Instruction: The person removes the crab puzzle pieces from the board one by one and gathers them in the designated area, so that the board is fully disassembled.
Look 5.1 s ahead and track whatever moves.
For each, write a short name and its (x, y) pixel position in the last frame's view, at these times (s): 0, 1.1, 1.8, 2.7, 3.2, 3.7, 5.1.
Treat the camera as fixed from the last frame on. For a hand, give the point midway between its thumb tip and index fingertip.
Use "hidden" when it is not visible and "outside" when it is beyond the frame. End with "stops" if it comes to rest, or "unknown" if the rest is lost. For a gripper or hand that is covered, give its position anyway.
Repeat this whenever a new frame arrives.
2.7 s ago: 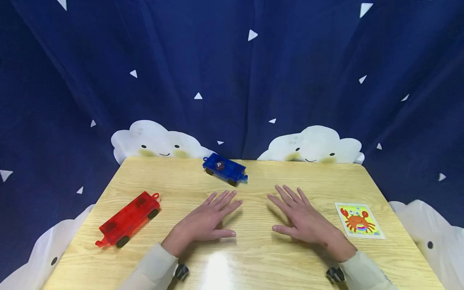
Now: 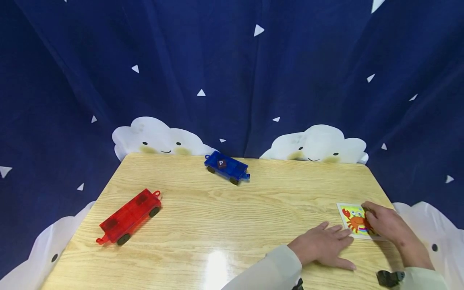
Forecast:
white crab puzzle board: (360, 221) (294, 216) (248, 215) (240, 217) stops
yellow puzzle piece with red claw: (347, 212) (282, 206) (238, 206) (231, 208) stops
yellow puzzle piece with crab eyes: (356, 212) (293, 207) (249, 206) (241, 208) stops
yellow puzzle piece with red claw and blue spot: hidden (302, 209) (258, 207) (251, 209) stops
left hand: (357, 252) (282, 241) (235, 239) (227, 244) (231, 243) (246, 242) (255, 239)
right hand: (366, 208) (302, 204) (262, 206) (254, 204) (254, 204) (248, 201) (236, 201)

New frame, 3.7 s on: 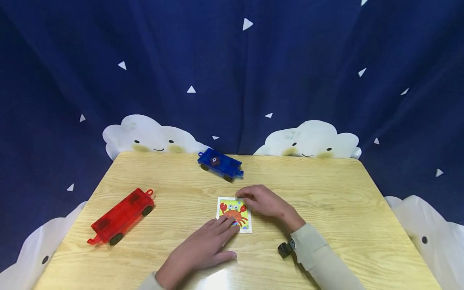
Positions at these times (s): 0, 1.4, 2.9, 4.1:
right hand: (241, 198) (229, 199) (227, 199) (232, 194)

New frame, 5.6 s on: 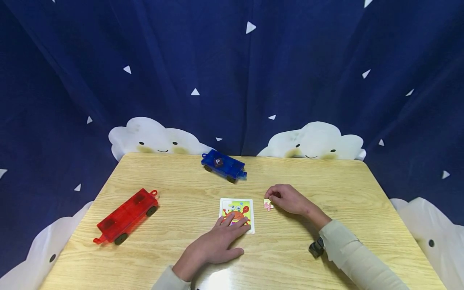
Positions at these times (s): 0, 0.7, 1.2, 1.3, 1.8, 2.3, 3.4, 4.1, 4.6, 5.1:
right hand: (269, 198) (257, 198) (239, 201) (237, 202) (233, 205) (235, 204) (236, 202) (235, 199) (234, 199) (243, 197)

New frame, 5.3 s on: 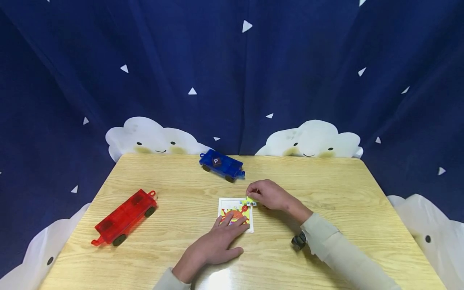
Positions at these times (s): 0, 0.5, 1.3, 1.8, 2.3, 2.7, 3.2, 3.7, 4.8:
yellow puzzle piece with crab eyes: (249, 201) (280, 203) (289, 203) stops
right hand: (250, 196) (279, 196) (288, 197) (287, 198) (266, 200) (247, 203) (242, 207) (243, 206) (244, 199)

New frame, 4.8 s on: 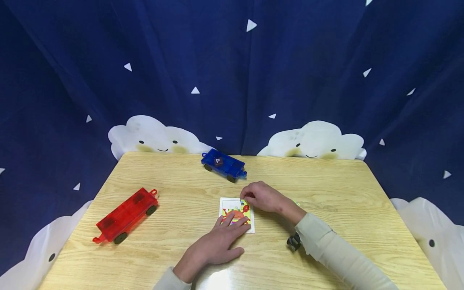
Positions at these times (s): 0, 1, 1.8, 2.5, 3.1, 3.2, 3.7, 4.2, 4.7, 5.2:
yellow puzzle piece with red claw and blue spot: (245, 206) (250, 199) (289, 196) (314, 203) stops
right hand: (245, 199) (251, 192) (289, 188) (313, 196) (315, 197) (315, 197) (307, 196) (281, 197) (244, 203) (231, 208)

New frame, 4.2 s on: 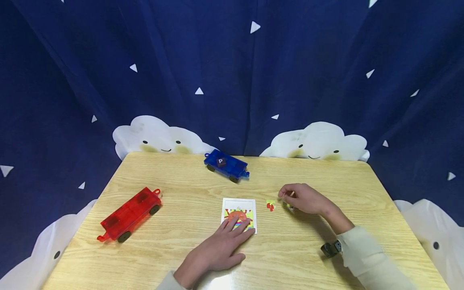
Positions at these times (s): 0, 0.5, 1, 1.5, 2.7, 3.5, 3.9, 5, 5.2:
right hand: (283, 197) (246, 203) (234, 208) stops

